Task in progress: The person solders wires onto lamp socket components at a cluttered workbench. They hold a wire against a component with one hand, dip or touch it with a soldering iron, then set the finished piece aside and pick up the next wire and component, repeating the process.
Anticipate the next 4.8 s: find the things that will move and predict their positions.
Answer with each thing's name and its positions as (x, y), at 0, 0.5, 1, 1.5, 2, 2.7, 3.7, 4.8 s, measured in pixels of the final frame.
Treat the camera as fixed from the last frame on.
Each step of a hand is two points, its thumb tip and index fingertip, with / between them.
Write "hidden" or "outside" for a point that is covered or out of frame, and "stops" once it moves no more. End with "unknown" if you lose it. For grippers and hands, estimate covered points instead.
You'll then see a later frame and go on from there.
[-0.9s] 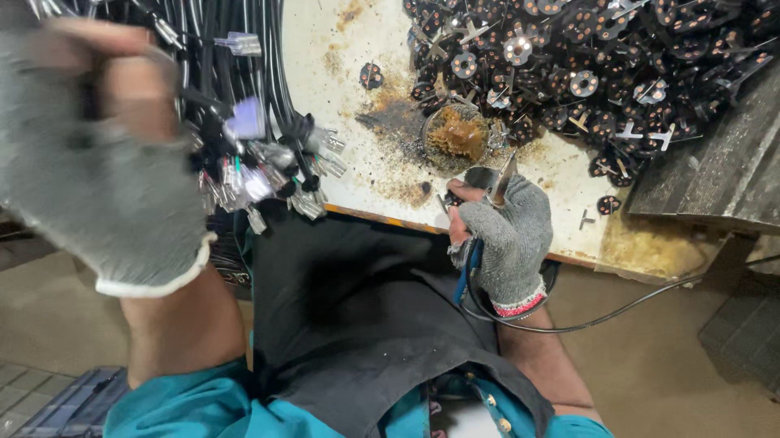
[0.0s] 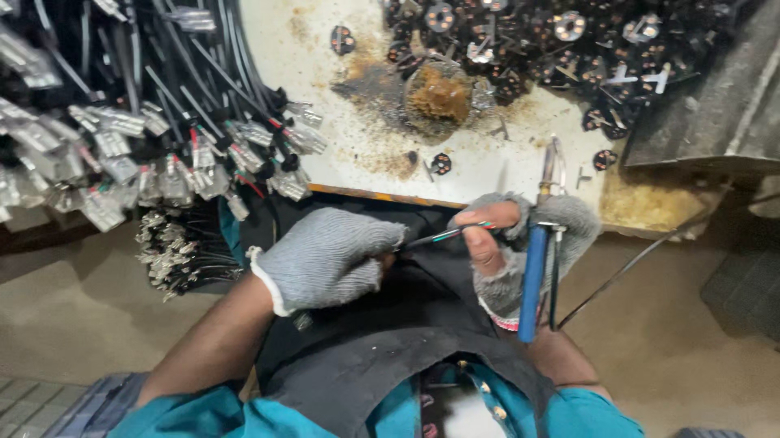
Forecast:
blue-handled soldering iron: (540, 237) (536, 209) (535, 205) (525, 213) (516, 233) (528, 242) (537, 228) (525, 209)
black cable with red and green wires: (420, 241) (366, 223) (372, 221) (366, 228) (416, 228) (403, 235) (399, 218) (399, 192)
left hand: (379, 270)/(392, 252) (271, 286)/(262, 272) (287, 260)/(273, 242) (269, 265)/(248, 260) (413, 249)/(422, 178) (419, 248)/(423, 224) (414, 212)/(414, 199) (417, 200)/(411, 184)
right hand: (470, 225)/(471, 218) (469, 205)/(513, 184) (466, 201)/(488, 186) (460, 197)/(504, 189) (453, 226)/(452, 221) (444, 232)/(453, 230) (461, 206)/(475, 204) (462, 227)/(471, 181)

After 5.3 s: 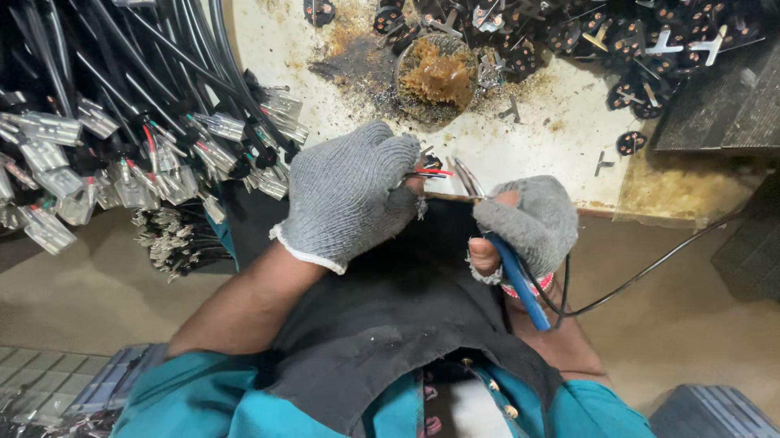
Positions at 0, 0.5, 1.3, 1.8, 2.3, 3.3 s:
blue-handled soldering iron: (500, 243) (490, 245) (482, 239) (487, 241) (479, 240) (519, 187)
right hand: (465, 234)/(479, 211) (461, 233)/(468, 220) (471, 214)/(478, 220) (462, 237)/(470, 215) (457, 226)/(472, 243) (447, 177)/(483, 151)

